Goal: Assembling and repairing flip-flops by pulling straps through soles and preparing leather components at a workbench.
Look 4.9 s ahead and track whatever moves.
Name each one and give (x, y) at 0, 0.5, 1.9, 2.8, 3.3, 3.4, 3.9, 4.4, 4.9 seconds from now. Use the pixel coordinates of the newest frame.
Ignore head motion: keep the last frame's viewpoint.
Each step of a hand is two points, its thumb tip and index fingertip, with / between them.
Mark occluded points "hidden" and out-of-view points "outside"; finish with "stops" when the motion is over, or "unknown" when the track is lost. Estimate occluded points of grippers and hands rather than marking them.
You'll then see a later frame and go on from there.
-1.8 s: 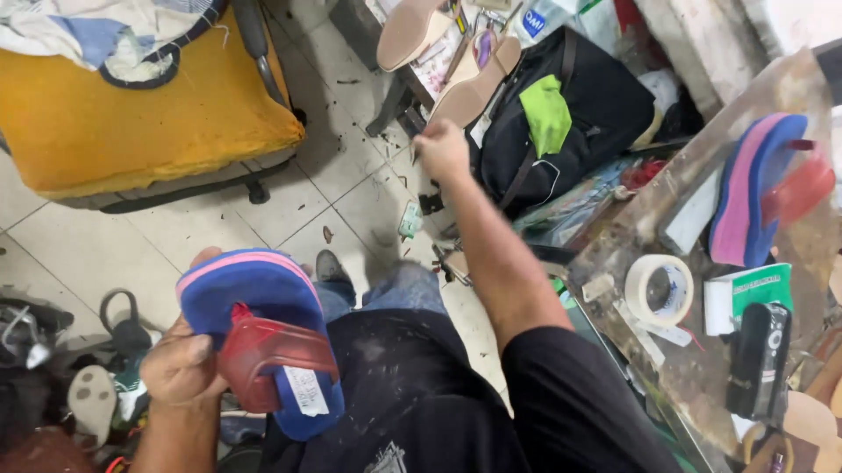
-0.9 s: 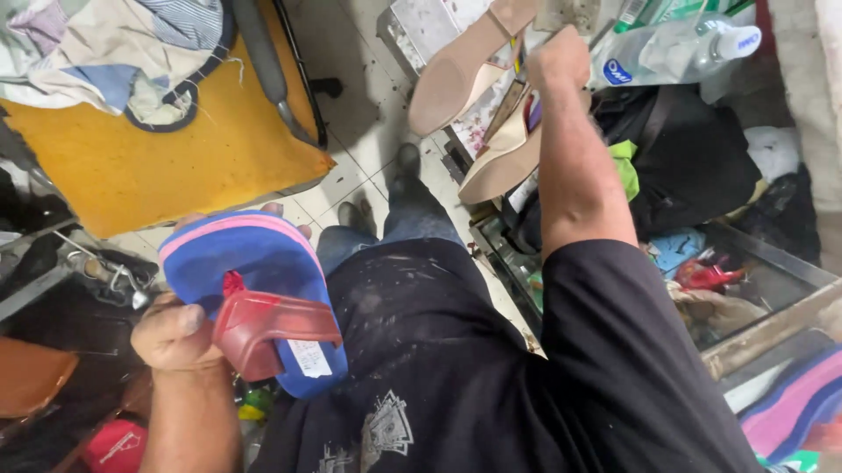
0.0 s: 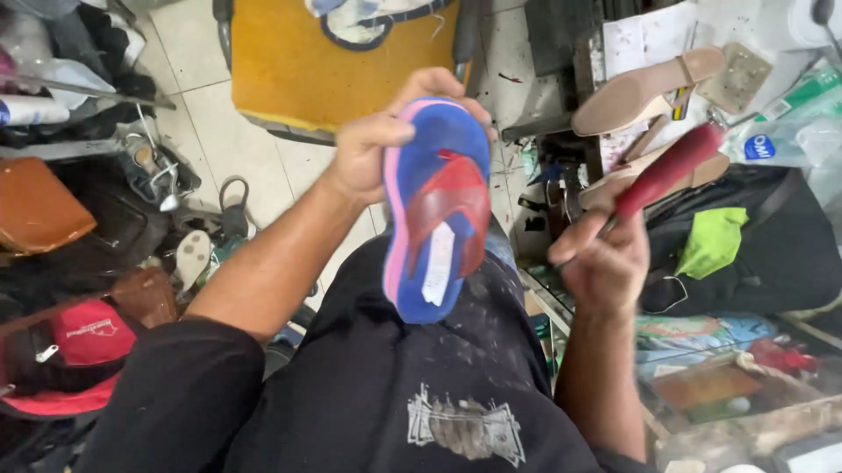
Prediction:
blue and pink flip-flop with red strap: (437, 210) (404, 362) outside outside outside outside outside outside outside
red-handled tool: (658, 177) (486, 332) (366, 442) (384, 459) (369, 464) outside (393, 452) (405, 466) (367, 471)
left hand: (414, 137)/(455, 97) (441, 274)/(472, 281) (302, 449)/(341, 431) outside/(333, 469) outside/(314, 469) outside outside/(351, 458) (326, 412)/(367, 429) (354, 399)/(371, 402)
right hand: (581, 238)/(600, 190) (511, 366)/(534, 329) (404, 459)/(435, 465) outside/(444, 438) (405, 468)/outside outside/(405, 467) outside/(456, 460) outside/(447, 460) outside

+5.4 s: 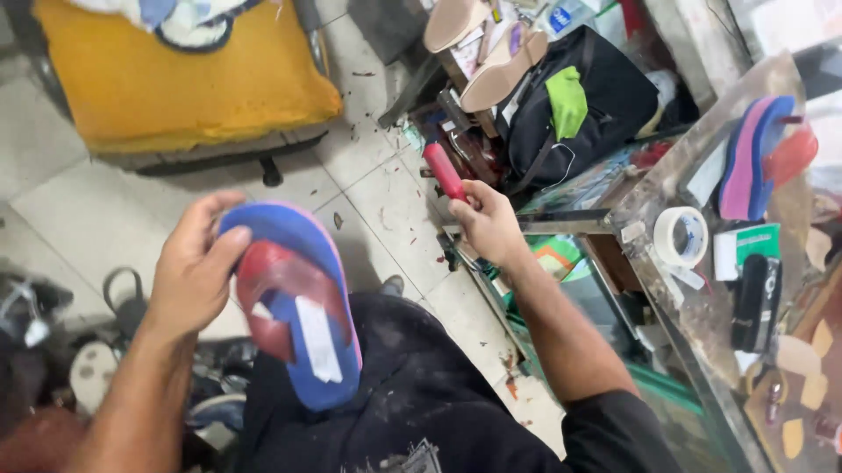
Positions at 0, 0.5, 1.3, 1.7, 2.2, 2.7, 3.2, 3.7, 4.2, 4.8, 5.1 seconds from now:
blue and pink flip-flop with red strap: (296, 302) (281, 183) (420, 29) (401, 128) (473, 329) (583, 469) outside (738, 214) (748, 151) (726, 129) (682, 152)
blue and pink flip-flop with red strap: (763, 158) (763, 158) (763, 158) (763, 158) (763, 158) (763, 158) (763, 158) (763, 158) (763, 158) (769, 183) (759, 160)
red-handled tool: (446, 173) (489, 49) (503, 32) stops
left hand: (243, 231)/(240, 199) (226, 114)/(232, 101) outside (413, 108)/(410, 80) (495, 326)/(513, 294) outside/(564, 432) outside/(586, 468) (725, 260)/(713, 219) (805, 196)/(783, 179) (770, 164)/(745, 136) (765, 124)/(745, 116)
right hand: (453, 206)/(448, 195) (487, 67)/(491, 65) outside (427, 143)/(427, 115) (498, 340)/(501, 291) outside/(635, 447) (675, 467)/(641, 453) (682, 435)/(683, 433) (699, 464)/(696, 466) (674, 459)/(668, 461) (656, 440)/(647, 441)

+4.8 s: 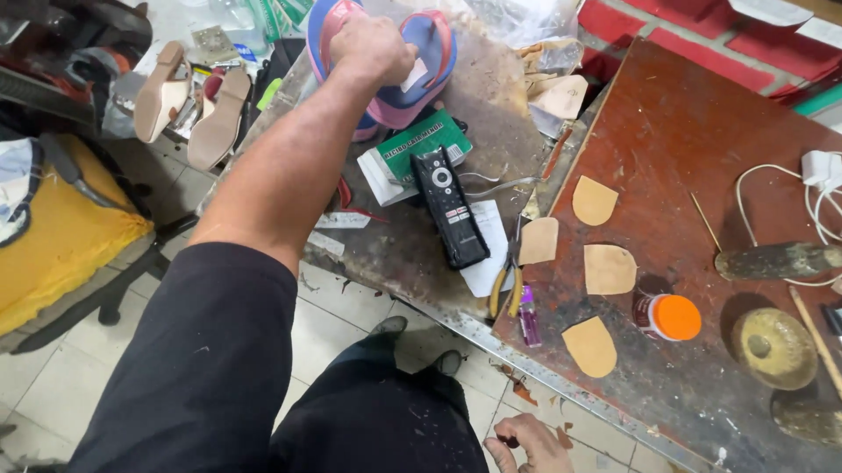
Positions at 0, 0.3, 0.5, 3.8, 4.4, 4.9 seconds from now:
blue and pink flip-flop with red strap: (337, 46) (349, 88) (361, 6) hidden hidden hidden
blue and pink flip-flop with red strap: (421, 66) (402, 45) outside hidden hidden hidden
left hand: (417, 47)/(382, 37) (389, 14)/(383, 18) outside unknown
right hand: (489, 432)/(494, 437) (440, 417)/(450, 421) (436, 428)/(448, 432) unknown

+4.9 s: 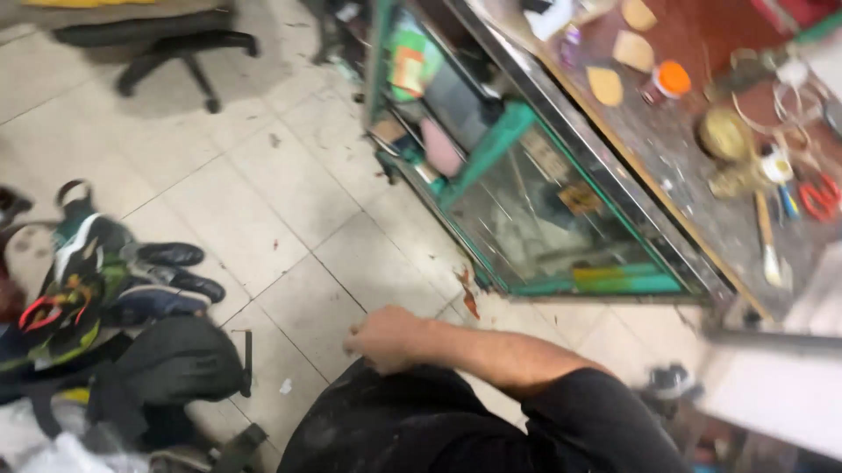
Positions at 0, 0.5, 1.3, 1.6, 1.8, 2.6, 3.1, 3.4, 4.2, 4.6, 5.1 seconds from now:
tan textured heel piece: (605, 85) (605, 85) (605, 85) (605, 85) (611, 88) (624, 115) (645, 124) (682, 147) (655, 111) (628, 99) (619, 98)
beige leather heel piece: (633, 51) (633, 51) (633, 51) (633, 51) (633, 51) (633, 51) (633, 51) (646, 57) (617, 105) (602, 101) (615, 99)
right hand: (365, 359)/(354, 352) (448, 273)/(446, 262) (543, 251)/(544, 244) (575, 250)/(576, 242) (589, 229)/(591, 224) (630, 112)/(631, 108) (633, 133)/(650, 128) (685, 165)/(692, 144) (643, 127)/(658, 107) (615, 118)/(630, 95) (605, 118)/(620, 91)

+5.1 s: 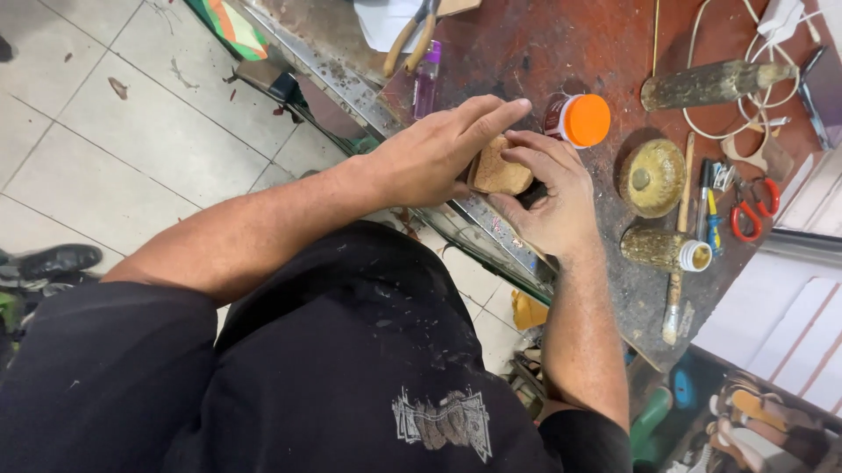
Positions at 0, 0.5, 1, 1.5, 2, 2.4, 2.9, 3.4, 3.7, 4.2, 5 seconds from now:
tan textured heel piece: (501, 168) (495, 168) (492, 169) (503, 166) (507, 166) (507, 166) (529, 175) (521, 169) stops
beige leather heel piece: (495, 169) (490, 170) (488, 170) (500, 168) (503, 168) (502, 168) (527, 170) (519, 164) (508, 165) stops
beige leather heel piece: (458, 5) (458, 5) (458, 5) (458, 5) (458, 5) (458, 5) (458, 5) (458, 5) (458, 5) outside outside
left hand: (457, 194)/(524, 95) (459, 191)/(526, 97) (462, 199)/(525, 99) (476, 190)/(516, 100) (475, 190)/(511, 107) (475, 184)/(523, 110) (510, 152)/(521, 100) (516, 56)/(513, 2) outside outside outside
right hand: (484, 192)/(504, 153) (478, 192)/(499, 153) (476, 193)/(496, 154) (498, 203)/(522, 140) (506, 188)/(532, 151) (491, 213)/(513, 167) (523, 181)/(531, 155) (542, 178)/(543, 160) (558, 191)/(575, 180) (473, 207)/(487, 193) (486, 14)/outside

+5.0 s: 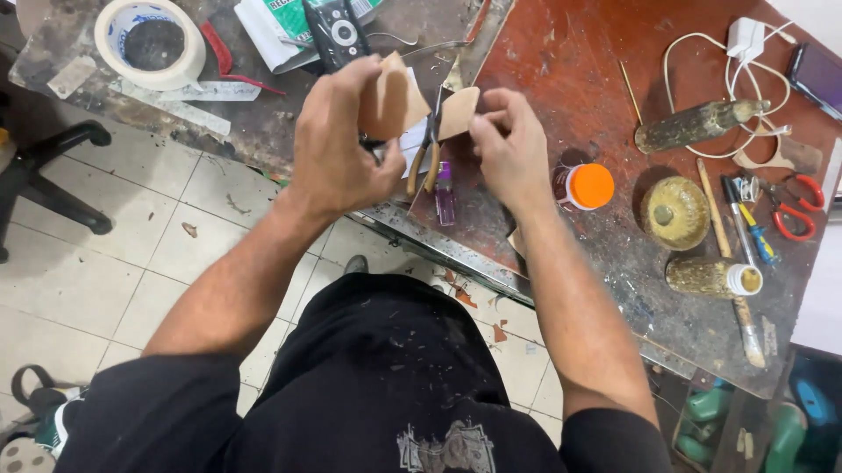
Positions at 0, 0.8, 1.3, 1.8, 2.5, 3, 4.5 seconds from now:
tan textured heel piece: (392, 99) (408, 185) (554, 244) (580, 205) (561, 210) (563, 245) (525, 243)
beige leather heel piece: (458, 113) (502, 167) (502, 167) (507, 172) (507, 197) (519, 209) (501, 225)
left hand: (393, 134)/(376, 67) (407, 214)/(386, 152) (513, 291)/(532, 198) (487, 200)/(515, 131) (511, 237)/(520, 172) (511, 256)/(537, 161) (489, 272)/(510, 164)
right hand: (481, 128)/(482, 106) (524, 160)/(510, 124) (537, 276)/(565, 233) (570, 230)/(584, 189) (549, 237)/(563, 192) (530, 267)/(555, 232) (496, 272)/(520, 231)

